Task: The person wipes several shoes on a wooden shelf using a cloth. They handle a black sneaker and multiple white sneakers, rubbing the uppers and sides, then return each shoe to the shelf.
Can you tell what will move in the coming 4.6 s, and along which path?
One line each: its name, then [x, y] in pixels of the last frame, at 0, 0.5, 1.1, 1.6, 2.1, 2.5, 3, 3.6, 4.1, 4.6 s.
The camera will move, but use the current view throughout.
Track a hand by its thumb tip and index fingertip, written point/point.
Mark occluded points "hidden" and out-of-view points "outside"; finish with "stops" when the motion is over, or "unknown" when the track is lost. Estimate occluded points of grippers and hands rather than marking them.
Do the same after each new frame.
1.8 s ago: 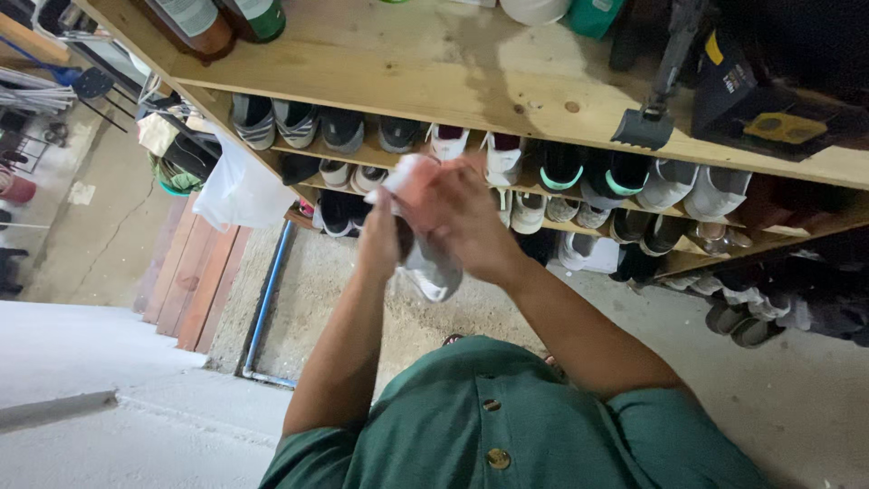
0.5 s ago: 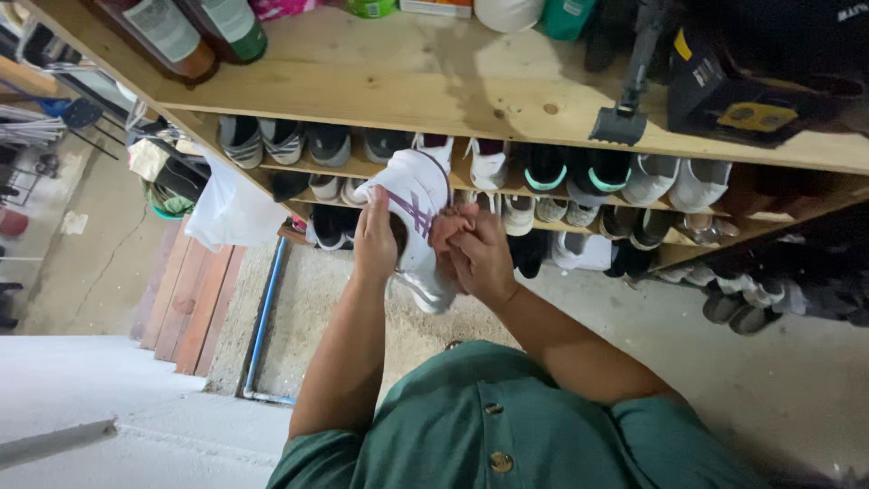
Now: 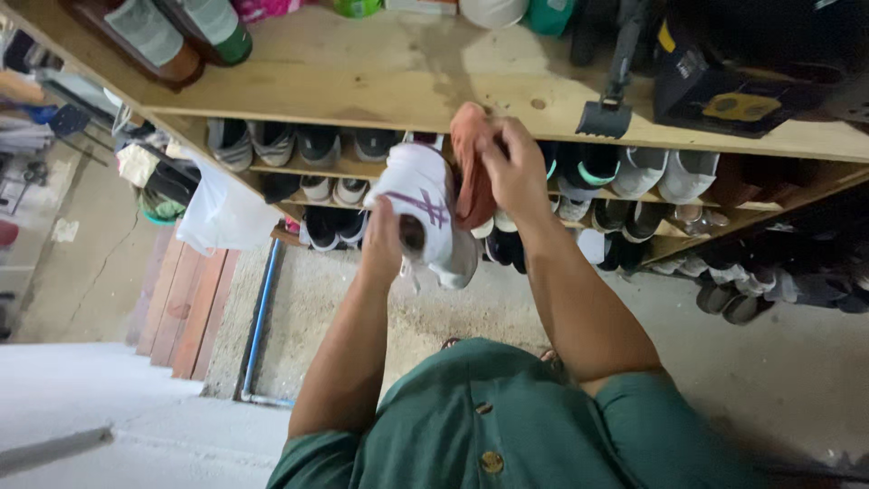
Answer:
orange cloth: [470, 166] [461, 180] [438, 174] [470, 228] [435, 172] [454, 231] [434, 172] [482, 187] [451, 235] [438, 226]
white sneaker with purple stripes: [421, 215] [428, 221] [431, 236] [411, 213] [440, 249] [403, 200] [436, 247] [392, 257] [408, 252] [407, 262]
left hand: [389, 207]/[397, 191] [412, 214]/[411, 193] [414, 209]/[440, 199] [350, 187]/[395, 174] [398, 193]/[445, 190] [329, 177]/[392, 156] [380, 185]/[441, 207] [377, 198]/[376, 231] [371, 212]/[388, 225] [365, 209]/[391, 225]
right hand: [472, 140]/[474, 133] [459, 186]/[469, 171] [439, 199]/[430, 190] [473, 226]/[465, 223] [441, 202]/[431, 188] [448, 233]/[444, 232] [428, 196]/[428, 188] [493, 178]/[494, 172] [446, 227]/[446, 227] [445, 251]/[441, 251]

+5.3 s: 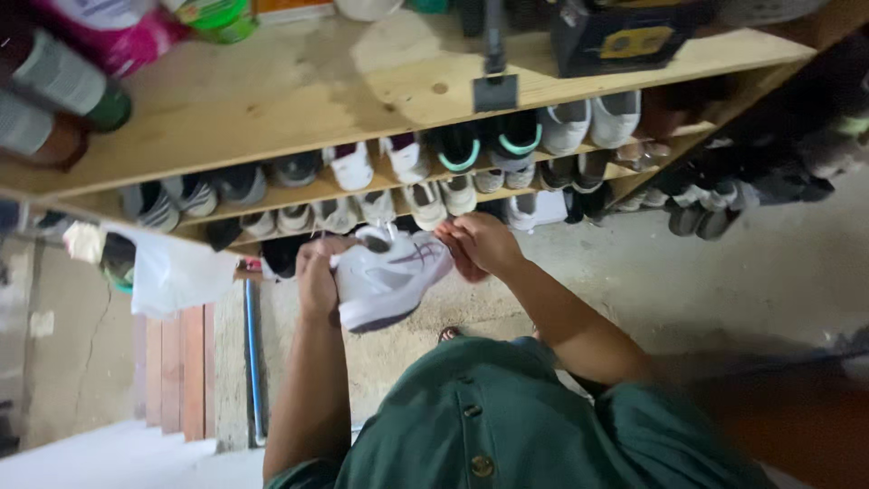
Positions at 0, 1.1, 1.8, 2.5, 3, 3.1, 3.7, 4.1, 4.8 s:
orange cloth: [464, 253] [624, 312] [585, 236] [579, 249] [558, 255] [548, 258] [395, 241] [295, 101] [352, 225]
white sneaker with purple stripes: [388, 276] [604, 256] [576, 212] [545, 209] stops
white sneaker with maroon lining: [349, 164] [349, 164] [349, 164] [349, 164] [349, 164] [349, 164] [349, 164] [349, 164] [297, 168]
left hand: [329, 250]/[345, 254] [615, 277]/[618, 259] [546, 257]/[538, 252] [535, 258]/[528, 255] [551, 245]/[544, 245] [542, 243]/[533, 242] [350, 270]/[338, 258] [234, 302]/[235, 298] [310, 182]/[303, 162]
right hand: [453, 231]/[455, 228] [608, 283]/[618, 275] [585, 222]/[591, 213] [585, 229]/[589, 220] [573, 244]/[570, 232] [563, 249]/[565, 243] [396, 220]/[380, 210] [296, 68]/[308, 54] [348, 206]/[341, 186]

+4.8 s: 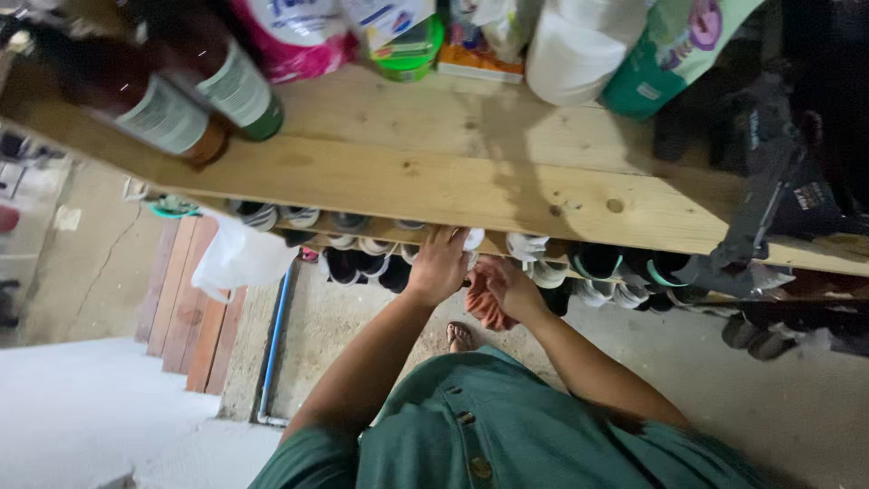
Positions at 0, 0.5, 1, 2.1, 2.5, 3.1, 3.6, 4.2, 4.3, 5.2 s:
orange cloth: [489, 299] [524, 287] [505, 314] [549, 305] [589, 289] [566, 314] [553, 319] [581, 295] [587, 291] [575, 300]
white sneaker with maroon lining: [466, 242] [453, 242] [463, 242] [464, 255] [456, 270] [448, 274] [442, 281] [480, 233] [480, 234] [480, 221]
left hand: [468, 253]/[465, 230] [440, 265]/[448, 256] [458, 231]/[462, 233] [459, 255]/[462, 247] [449, 279]/[455, 267] [460, 295]/[458, 284] [436, 281]/[433, 269] [474, 163]/[480, 157] [480, 162]/[489, 156] [521, 263]/[521, 244]
right hand: [489, 279]/[487, 256] [537, 263]/[537, 258] [528, 296]/[525, 295] [569, 279]/[580, 265] [613, 267]/[643, 253] [592, 291]/[604, 281] [578, 295]/[578, 285] [585, 296]/[593, 261] [588, 283]/[600, 270] [583, 283]/[609, 263]

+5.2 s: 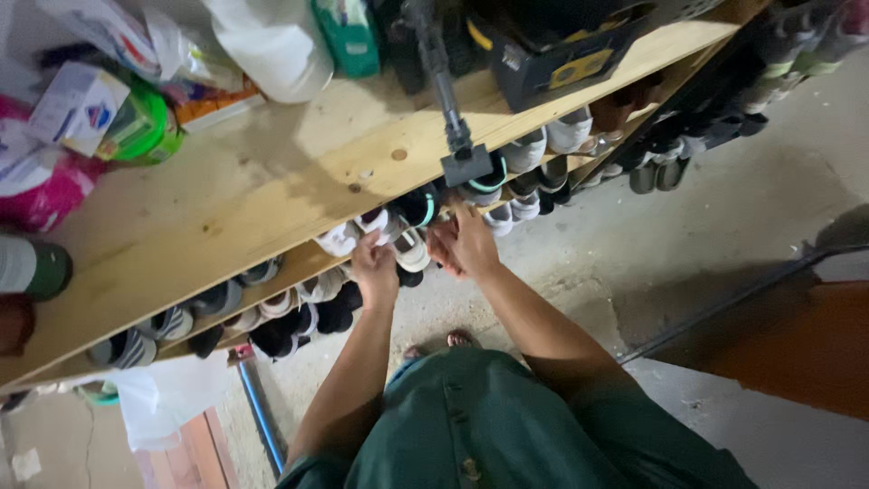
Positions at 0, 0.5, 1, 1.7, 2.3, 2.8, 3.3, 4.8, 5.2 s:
orange cloth: [443, 247] [509, 233] [633, 192] [712, 175] [716, 172] [733, 182] [718, 175] [774, 149] [806, 88]
plain white leather sneaker: [524, 149] [524, 149] [524, 149] [564, 138] [535, 154] [541, 154] [564, 149] [600, 178] [648, 176]
left hand: [388, 245]/[378, 229] [478, 236]/[477, 238] [626, 184]/[624, 189] [574, 164]/[561, 144] [503, 124]/[514, 120] [502, 107]/[508, 95] [546, 143]/[551, 125] [620, 218]/[599, 200] [709, 230]/[673, 205]
right hand: [440, 230]/[449, 202] [550, 206]/[535, 201] [654, 199]/[633, 198] [734, 143]/[735, 142] [739, 139]/[721, 138] [766, 158]/[731, 154] [749, 144]/[716, 143] [720, 194]/[700, 186] [843, 44]/[808, 48]

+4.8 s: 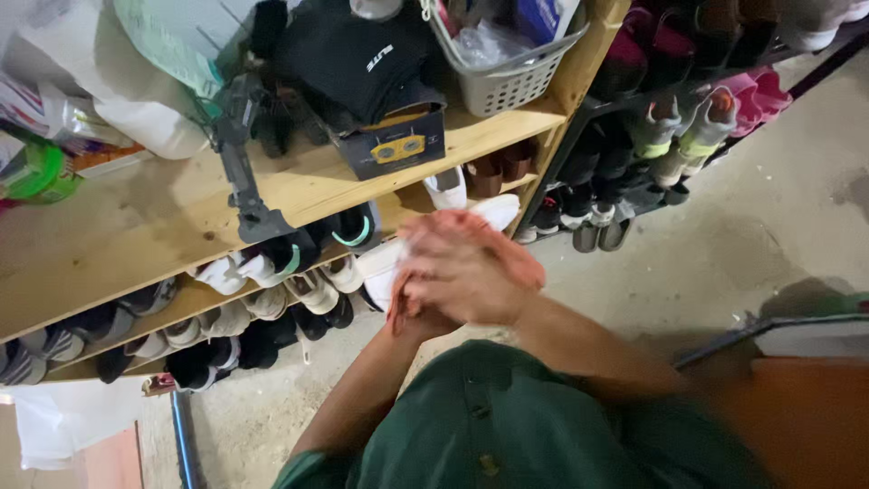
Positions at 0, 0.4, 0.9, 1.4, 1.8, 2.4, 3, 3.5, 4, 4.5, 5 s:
orange cloth: [468, 251] [546, 192] [503, 209] [487, 205] [484, 210] [476, 189] [507, 196] [472, 265] [522, 130] [524, 125] [590, 161]
plain white leather sneaker: [407, 255] [439, 258] [435, 262] [428, 261] [436, 266] [412, 261] [439, 261] [456, 178] [486, 223] [497, 234] [498, 219]
left hand: [431, 291]/[405, 276] [492, 308]/[477, 282] [502, 295]/[482, 277] [491, 295]/[478, 262] [490, 299]/[481, 267] [471, 300]/[453, 267] [466, 302]/[461, 273] [409, 220]/[473, 201] [450, 217]/[488, 200] [487, 275]/[493, 264] [466, 257]/[476, 237]
right hand: [425, 287]/[405, 280] [562, 160]/[545, 160] [527, 234]/[516, 203] [466, 219]/[466, 232] [491, 209]/[479, 201] [473, 213]/[460, 213] [514, 185]/[506, 187] [480, 283]/[465, 265] [523, 167]/[516, 123] [554, 127]/[545, 102] [616, 121]/[606, 107]

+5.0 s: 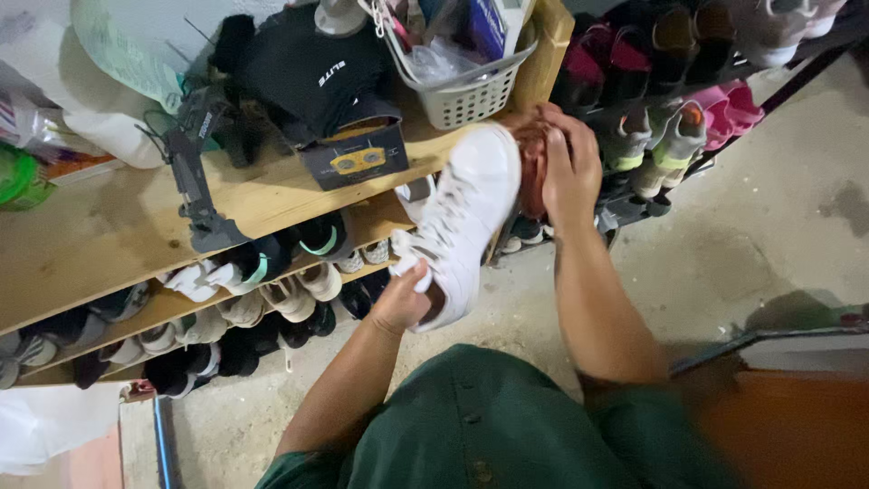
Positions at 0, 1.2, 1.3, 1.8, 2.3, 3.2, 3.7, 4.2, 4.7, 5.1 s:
orange cloth: [531, 166] [491, 236] [468, 213] [422, 238] [440, 204] [491, 215] [503, 250] [520, 255] [507, 246] [521, 255]
plain white leather sneaker: [459, 224] [422, 215] [429, 224] [421, 200] [435, 182] [389, 264] [374, 226] [381, 218] [373, 207] [373, 207]
plain white leather sneaker: [414, 196] [414, 196] [414, 196] [414, 196] [414, 196] [414, 196] [414, 196] [414, 196] [421, 197] [429, 212]
left hand: [426, 261]/[437, 242] [424, 261]/[425, 244] [442, 270]/[443, 266] [407, 252]/[420, 223] [431, 240]/[433, 230] [396, 295]/[389, 289] [385, 217]/[378, 236] [373, 168]/[361, 165] [425, 207]/[425, 196] [418, 188]/[421, 194]
right hand: [551, 126]/[543, 113] [498, 230]/[494, 216] [474, 233]/[471, 221] [429, 247]/[427, 235] [443, 216]/[443, 198] [491, 197]/[493, 189] [509, 230]/[506, 226] [527, 237]/[525, 234] [513, 227]/[510, 227] [529, 235]/[526, 237]

